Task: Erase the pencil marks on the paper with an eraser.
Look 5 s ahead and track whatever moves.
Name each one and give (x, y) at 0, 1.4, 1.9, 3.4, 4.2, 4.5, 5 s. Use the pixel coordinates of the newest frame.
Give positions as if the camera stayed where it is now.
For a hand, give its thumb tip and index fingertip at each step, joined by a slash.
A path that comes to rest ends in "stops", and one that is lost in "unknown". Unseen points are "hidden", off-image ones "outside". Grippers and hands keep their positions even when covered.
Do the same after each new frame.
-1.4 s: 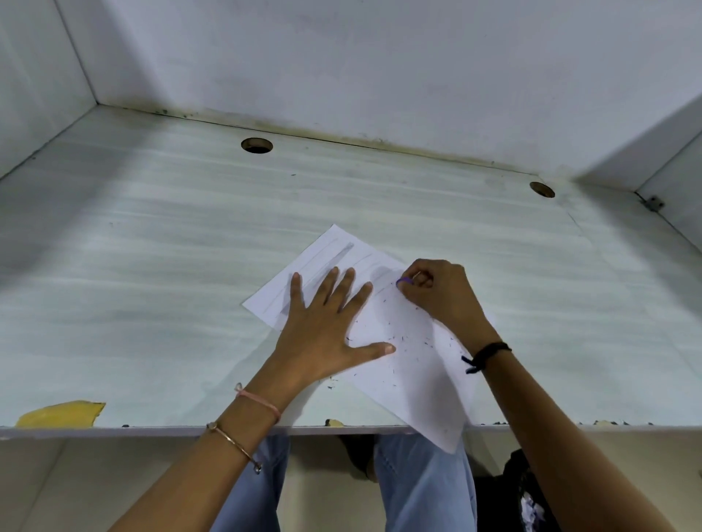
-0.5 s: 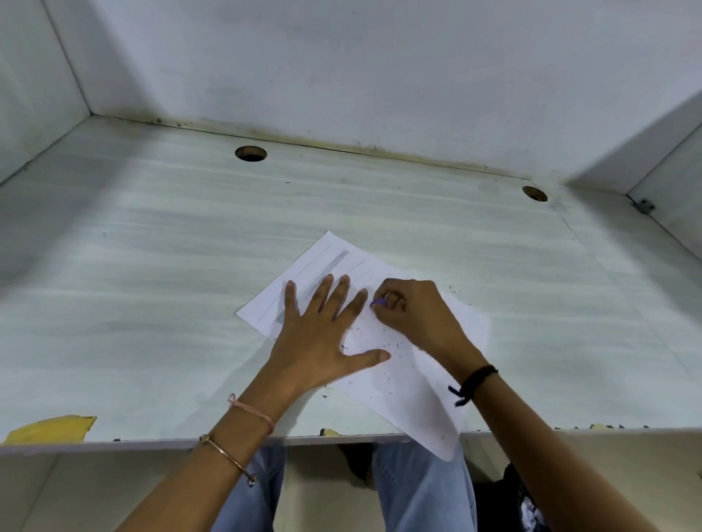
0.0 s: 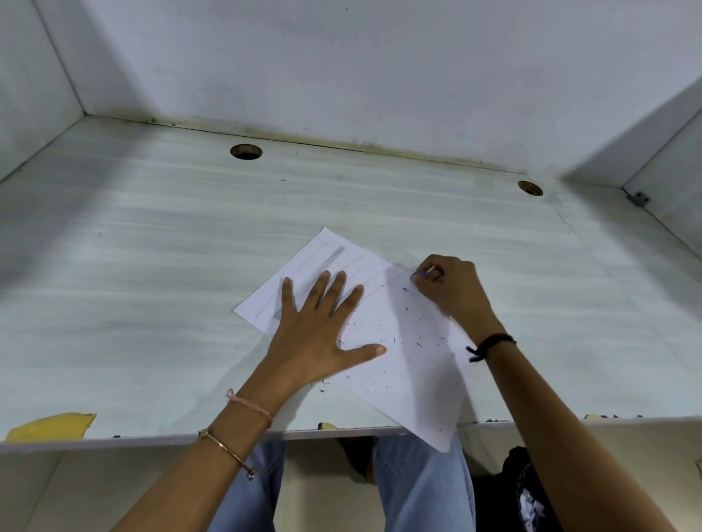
small purple eraser: (421, 274) (347, 319) (336, 326) (378, 284) (396, 272) (413, 268) (422, 266)
left hand: (380, 344)/(360, 277) (329, 302)/(341, 289) (330, 304)/(341, 278) (323, 307)/(342, 275) stops
right hand: (417, 278)/(418, 282) (343, 326)/(343, 323) (334, 332)/(334, 334) (376, 288)/(379, 292) (393, 277)/(394, 281) (411, 272)/(413, 276) (420, 270)/(426, 275)

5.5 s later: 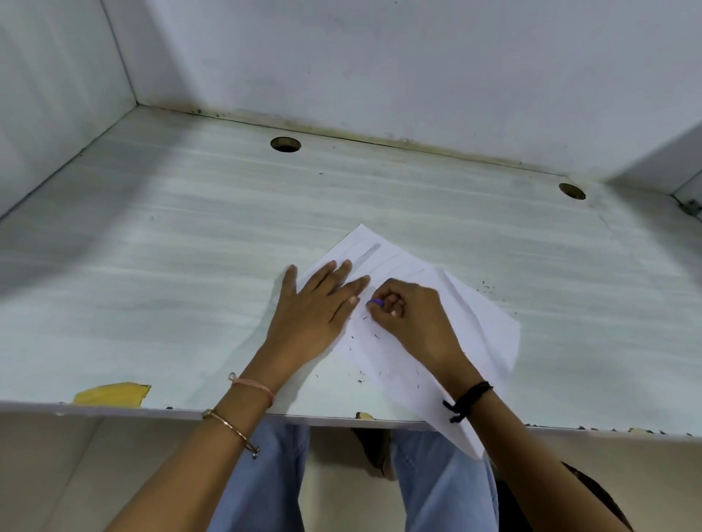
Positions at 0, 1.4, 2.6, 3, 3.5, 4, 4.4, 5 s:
small purple eraser: (376, 303) (380, 297) (369, 309) (411, 296) (422, 274) (384, 295) (402, 283) (433, 259)
left hand: (350, 296)/(367, 270) (352, 294)/(367, 270) (356, 296)/(368, 271) (369, 304)/(367, 279) (398, 331)/(381, 271) stops
right hand: (372, 308)/(375, 310) (376, 300)/(380, 301) (366, 314)/(367, 314) (407, 304)/(409, 304) (427, 279)/(422, 277) (389, 304)/(385, 306) (406, 289)/(402, 290) (433, 263)/(432, 269)

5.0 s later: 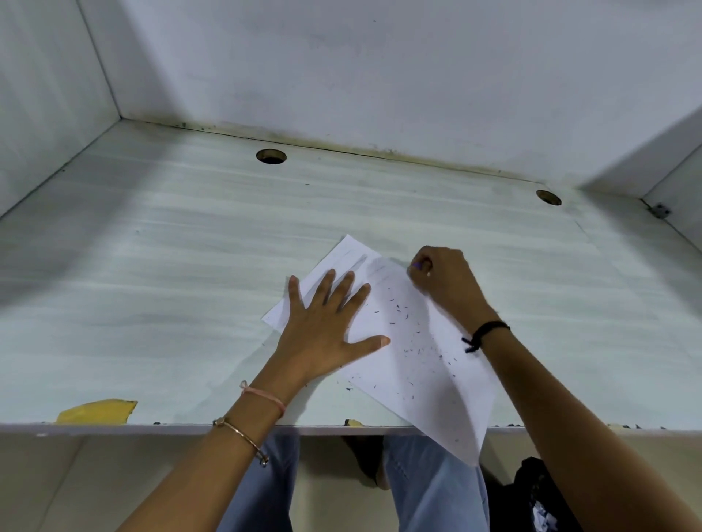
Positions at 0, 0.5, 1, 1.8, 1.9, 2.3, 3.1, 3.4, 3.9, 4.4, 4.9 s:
small purple eraser: (417, 267) (426, 255) (363, 299) (322, 352) (341, 327) (338, 332) (326, 355) (329, 342) (325, 361) (369, 297) (407, 266)
left hand: (384, 335)/(367, 278) (372, 308)/(354, 275) (327, 301)/(339, 284) (334, 298)/(350, 272) stops
right hand: (417, 270)/(417, 275) (425, 258)/(427, 262) (366, 305)/(363, 307) (321, 358)/(324, 361) (340, 332)/(343, 335) (336, 337)/(340, 339) (323, 362)/(327, 363) (330, 346)/(331, 347) (322, 367)/(325, 368) (369, 302)/(372, 305) (409, 268)/(409, 274)

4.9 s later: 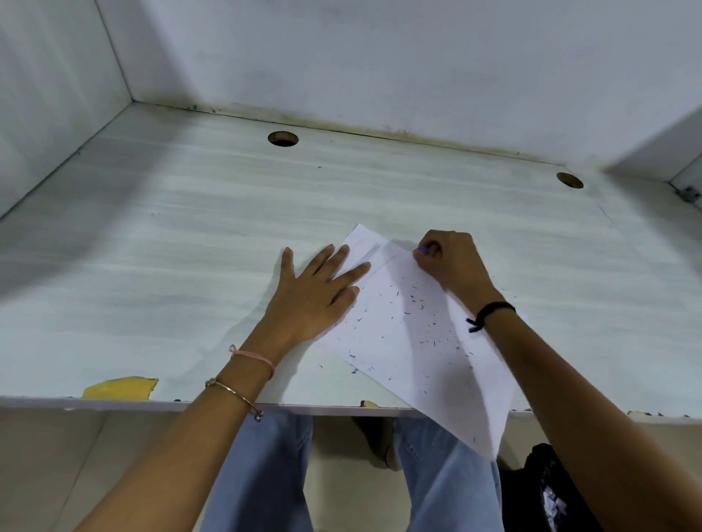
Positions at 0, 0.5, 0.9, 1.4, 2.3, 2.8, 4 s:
small purple eraser: (422, 250) (399, 258) (415, 251) (365, 298) (366, 285) (348, 301) (334, 324)
left hand: (351, 283)/(367, 257) (352, 283)/(366, 257) (347, 281)/(363, 256) (338, 277)/(349, 260) stops
right hand: (425, 252)/(424, 258) (397, 265)/(399, 270) (416, 254)/(418, 258) (364, 302)/(362, 298) (368, 292)/(363, 289) (351, 310)/(345, 306) (340, 333)/(332, 330)

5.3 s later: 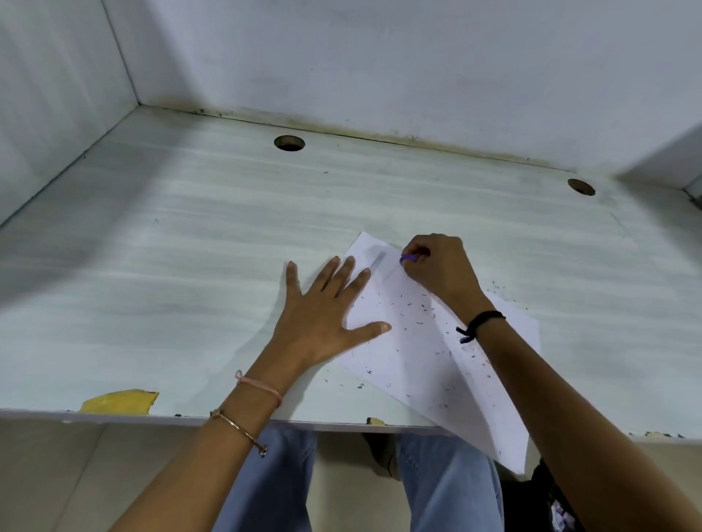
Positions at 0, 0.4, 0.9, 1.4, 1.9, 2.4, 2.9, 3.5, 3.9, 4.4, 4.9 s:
small purple eraser: (408, 258) (406, 257) (375, 283) (394, 268) (420, 256) (380, 290) (349, 310) (352, 298) (338, 336) (367, 276) (344, 315)
left hand: (385, 321)/(366, 262) (385, 321)/(366, 262) (385, 320)/(368, 263) (385, 320)/(366, 262) (383, 321)/(366, 264) (339, 299)/(345, 273) (367, 341)/(345, 271) stops
right hand: (415, 263)/(405, 262) (411, 261)/(402, 263) (383, 283)/(379, 287) (396, 274)/(393, 275) (416, 261)/(415, 260) (379, 296)/(378, 293) (350, 316)/(347, 313) (350, 306)/(348, 304) (344, 341)/(343, 340) (370, 279)/(366, 279) (350, 318)/(349, 316)

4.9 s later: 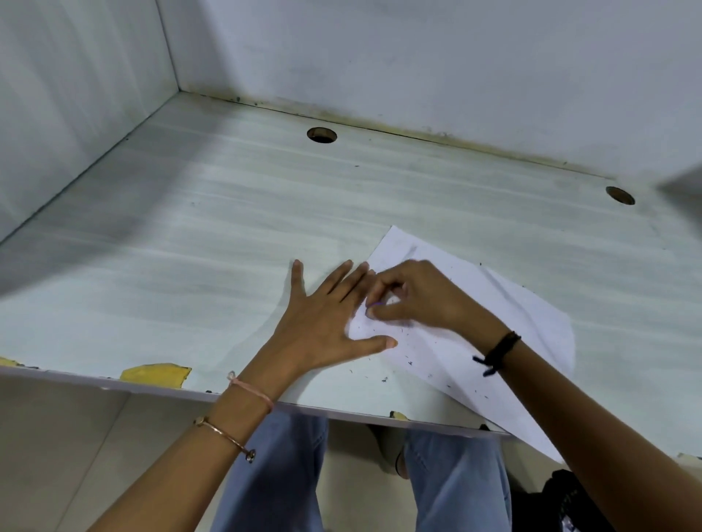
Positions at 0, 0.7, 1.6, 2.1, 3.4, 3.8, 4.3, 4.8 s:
small purple eraser: (372, 308) (390, 278) (418, 250) (395, 270) (405, 274) (374, 286) (367, 281) (345, 308)
white sheet of paper: (462, 332) (461, 331) (465, 346) stops
left hand: (394, 336)/(377, 266) (394, 335)/(374, 263) (411, 315)/(385, 253) (410, 314)/(386, 251) (412, 317)/(374, 252) (368, 324)/(358, 265) stops
right hand: (377, 311)/(376, 310) (392, 280)/(390, 280) (421, 259)/(416, 261) (401, 273)/(398, 275) (403, 280)/(401, 277) (374, 295)/(373, 289) (362, 285)/(361, 283) (345, 313)/(348, 314)

